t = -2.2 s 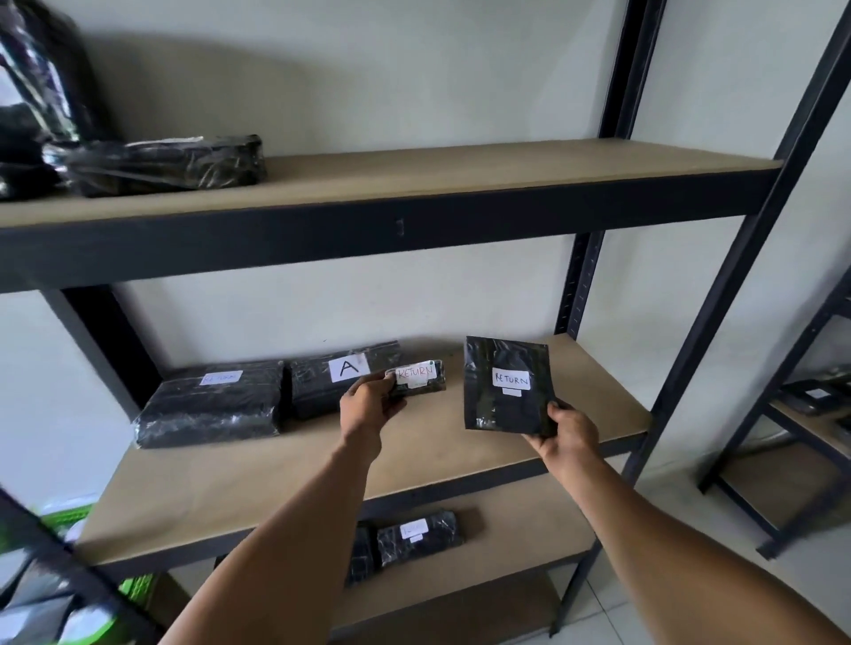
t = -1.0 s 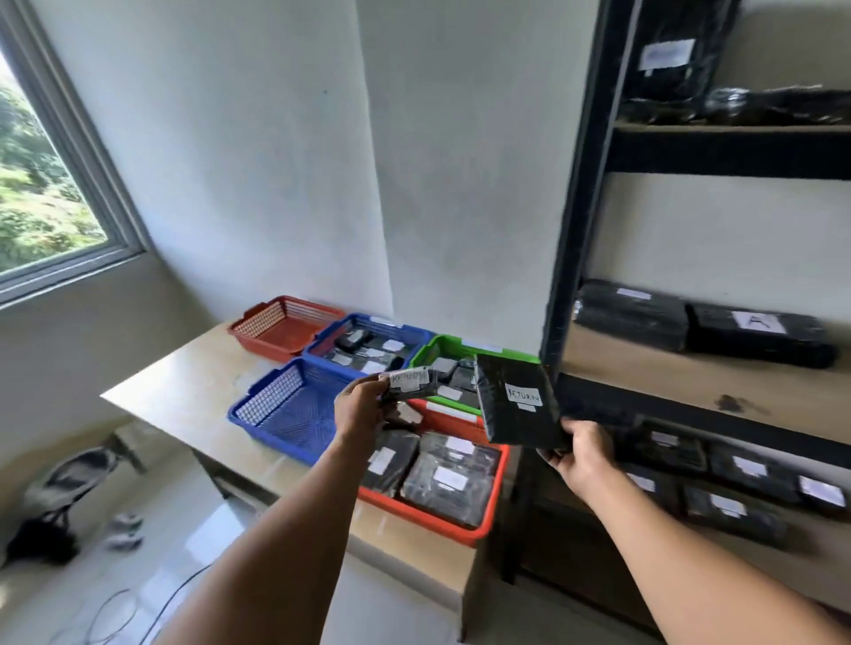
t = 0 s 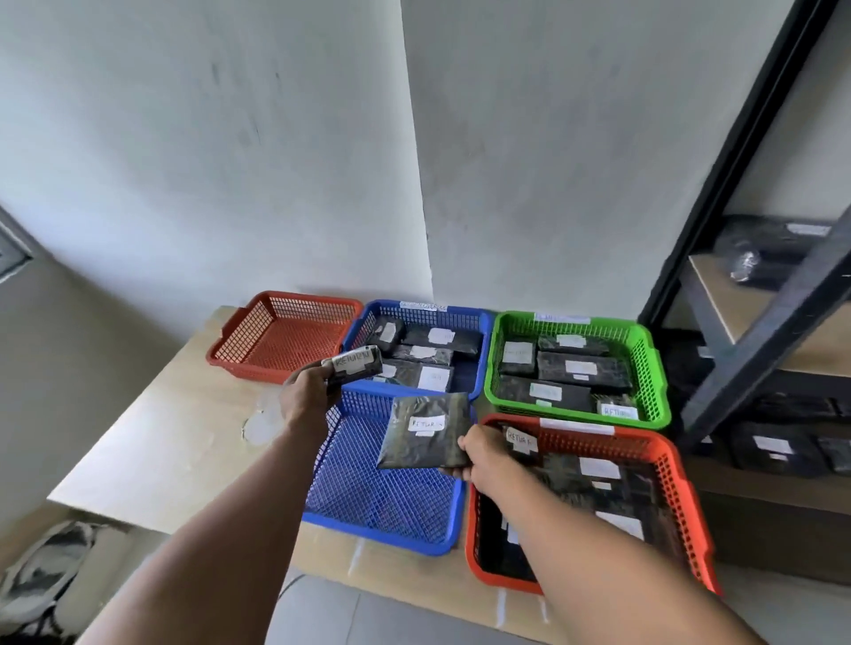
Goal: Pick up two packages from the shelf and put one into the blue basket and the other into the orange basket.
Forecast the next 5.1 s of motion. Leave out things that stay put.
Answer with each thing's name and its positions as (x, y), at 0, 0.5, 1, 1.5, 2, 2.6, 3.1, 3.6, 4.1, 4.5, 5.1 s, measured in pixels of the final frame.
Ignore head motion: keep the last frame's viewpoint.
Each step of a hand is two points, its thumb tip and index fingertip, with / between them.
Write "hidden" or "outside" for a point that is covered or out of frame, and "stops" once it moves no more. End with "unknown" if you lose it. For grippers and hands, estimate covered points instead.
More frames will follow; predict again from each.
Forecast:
small narrow black RETURN packet: (352, 363) (399, 349) (406, 362) (442, 358) (464, 376) (466, 380) (463, 387) (460, 378) stops
flat square black RETURN package: (425, 431) (408, 452) (408, 455) (415, 451) stops
left hand: (331, 374)/(330, 367) (381, 348)/(383, 344) (388, 362)/(391, 357) (436, 337)/(443, 335) (471, 352)/(474, 358) (463, 357)/(472, 361) (462, 381)/(472, 368) (454, 384)/(469, 356) (471, 392)/(466, 372) (474, 391)/(470, 369) (423, 353)/(437, 334)
right hand: (462, 448)/(453, 442) (438, 465)/(445, 461) (424, 454)/(431, 465) (465, 368)/(468, 364) (494, 376)/(488, 371) (464, 380)/(479, 368) (466, 384)/(479, 369) (470, 382)/(485, 366) (483, 392)/(494, 376) (485, 393)/(495, 378) (489, 387)/(497, 375)

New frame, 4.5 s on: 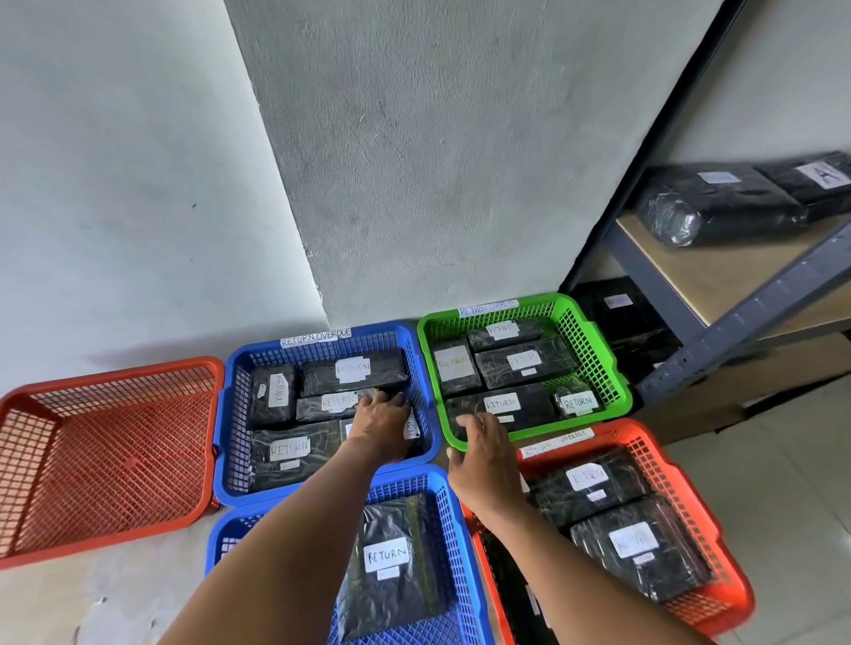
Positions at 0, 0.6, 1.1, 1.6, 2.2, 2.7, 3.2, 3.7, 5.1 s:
large black wrapped RETURN box: hidden hidden hidden hidden hidden hidden hidden (657, 330) (709, 351)
left hand: (431, 440)/(408, 405) (350, 418)/(358, 381) (440, 415)/(428, 378) (778, 517)/(711, 474) outside/(848, 424) (831, 374)/(803, 370) (764, 369)/(747, 376) (634, 345)/(610, 349) (643, 362)/(653, 349)
right hand: (453, 448)/(458, 422) (462, 445)/(466, 423) (534, 472)/(552, 442) outside outside outside outside (724, 320)/(727, 339) (707, 350)/(693, 305)

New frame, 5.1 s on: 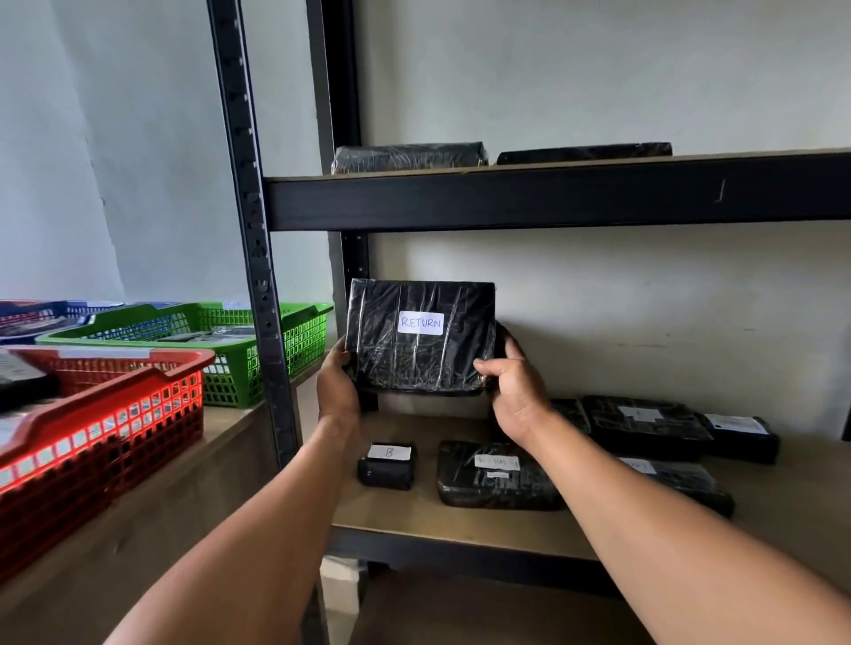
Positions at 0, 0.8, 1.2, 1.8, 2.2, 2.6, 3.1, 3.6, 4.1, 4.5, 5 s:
large black wrapped RETURN box: (422, 336) (417, 353) (419, 371) (431, 377) stops
small black box labeled B: (387, 464) (387, 464) (387, 464) (390, 461) (395, 432) (397, 403) (394, 393) (393, 347) (390, 346) (388, 371) (386, 463)
left hand: (349, 357)/(364, 339) (356, 348)/(357, 346) (372, 374)/(363, 354) (373, 485)/(376, 467) (391, 469)/(382, 418) (383, 431)/(380, 377) (386, 420)/(381, 368) (398, 372)/(376, 329) (391, 361)/(373, 334) (387, 389)/(368, 364) (386, 482)/(377, 444)
right hand: (468, 371)/(486, 332) (469, 375)/(481, 345) (465, 372)/(480, 360) (393, 488)/(415, 443) (408, 460)/(408, 408) (414, 427)/(414, 376) (409, 417)/(413, 371) (403, 361)/(415, 332) (397, 353)/(411, 339) (396, 381)/(404, 367) (397, 478)/(402, 438)

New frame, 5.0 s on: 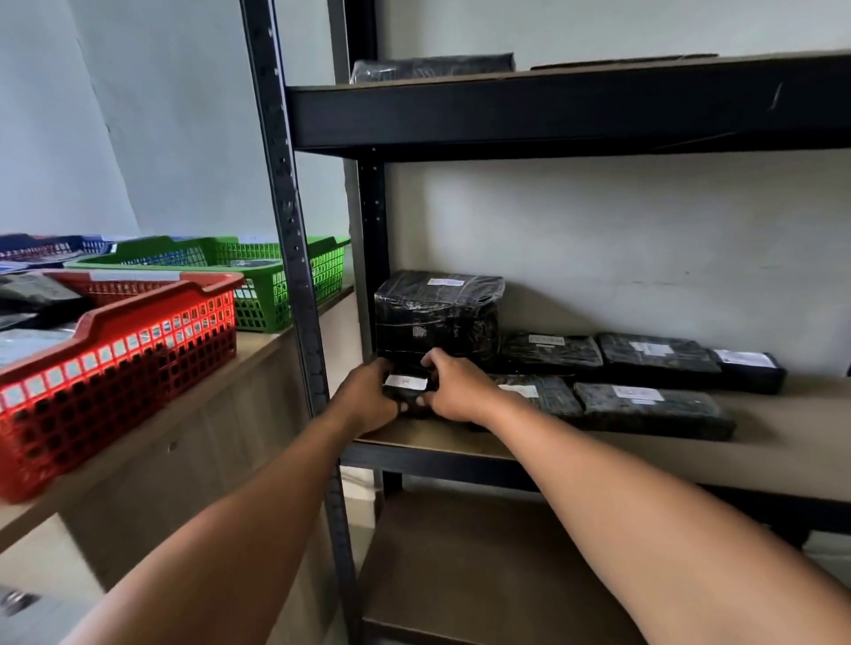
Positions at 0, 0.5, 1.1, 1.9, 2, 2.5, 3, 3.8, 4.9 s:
medium black wrapped RETURN package: (532, 398) (532, 398) (528, 352) (518, 367) (517, 368) (517, 369) (511, 369) (514, 371) (448, 184)
long black wrapped RETURN package: (652, 408) (652, 408) (652, 408) (652, 408) (652, 408) (661, 408) (660, 398) (691, 390) (738, 47)
left hand: (408, 404)/(397, 370) (473, 375)/(448, 388) (479, 358)/(471, 360) (459, 360)/(459, 353) (459, 360)/(461, 354) (459, 363)/(473, 361) (452, 362)/(466, 361) (456, 362)/(473, 362) (358, 168)/(381, 206)
right hand: (418, 401)/(422, 366) (566, 377)/(564, 363) (574, 364)/(568, 330) (687, 362)/(682, 345) (721, 368)/(715, 358) (657, 386)/(715, 406) (684, 397)/(719, 398) (727, 399)/(729, 390) (819, 234)/(804, 259)

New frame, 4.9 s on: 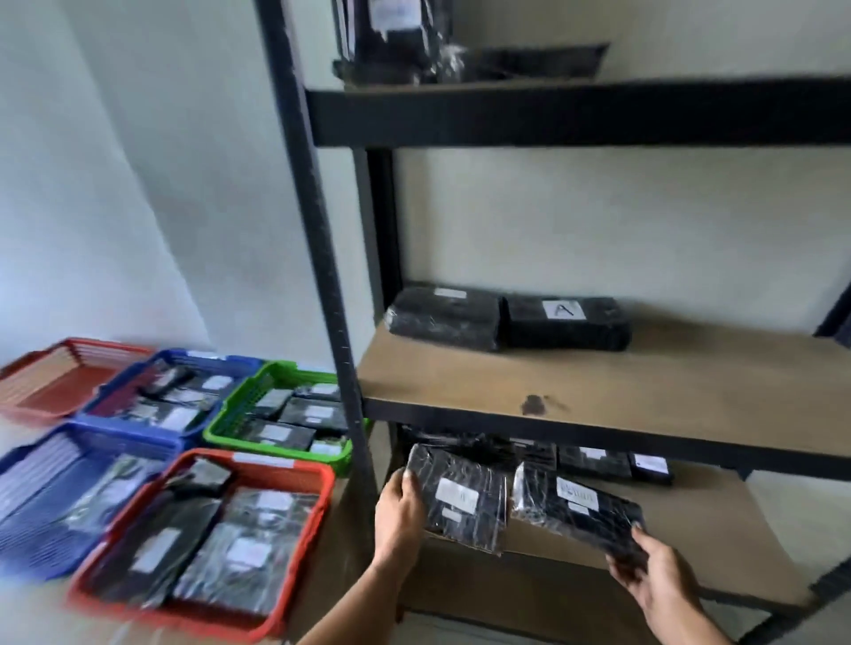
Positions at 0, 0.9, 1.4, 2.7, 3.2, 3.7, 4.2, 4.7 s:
medium black wrapped RETURN package: (456, 497) outside outside (54, 485) (54, 479) (43, 470) (51, 470) (52, 472)
long black wrapped RETURN package: (577, 508) (120, 501) (16, 449) (32, 428) (15, 448) outside outside outside
left hand: (409, 475)/(419, 479) outside outside (62, 442)/(74, 440) outside/(78, 454) outside/(66, 454) (3, 516)/(55, 477) (3, 516)/(54, 480)
right hand: (629, 529)/(622, 537) (276, 463)/(279, 466) (187, 425)/(196, 426) (155, 449)/(156, 450) (124, 467)/(131, 473) (72, 489)/(78, 503) (43, 535)/(78, 506) (42, 541)/(79, 510)

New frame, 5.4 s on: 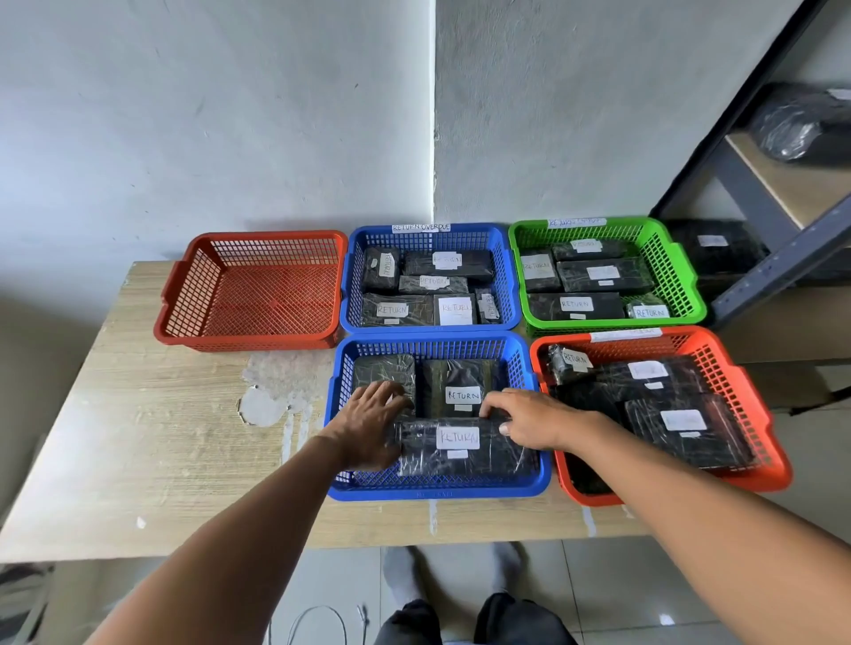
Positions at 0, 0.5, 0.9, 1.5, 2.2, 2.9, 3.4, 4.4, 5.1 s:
long black wrapped RETURN package: (463, 447) (509, 375) (507, 375) (451, 443) (461, 459) (447, 388) (367, 311) (292, 273) (289, 264)
left hand: (406, 444)/(411, 399) (435, 388)/(437, 386) (436, 379)/(434, 381) (399, 416)/(399, 369) (395, 455)/(399, 366) (393, 368)/(397, 382) (312, 309)/(328, 323) (265, 262)/(243, 283) (307, 275)/(258, 259)
right hand: (502, 428)/(483, 419) (557, 374)/(546, 364) (554, 379)/(544, 368) (492, 424)/(481, 416) (502, 430)/(484, 430) (494, 386)/(479, 378) (463, 304)/(458, 316) (423, 292)/(418, 301) (439, 304)/(434, 314)

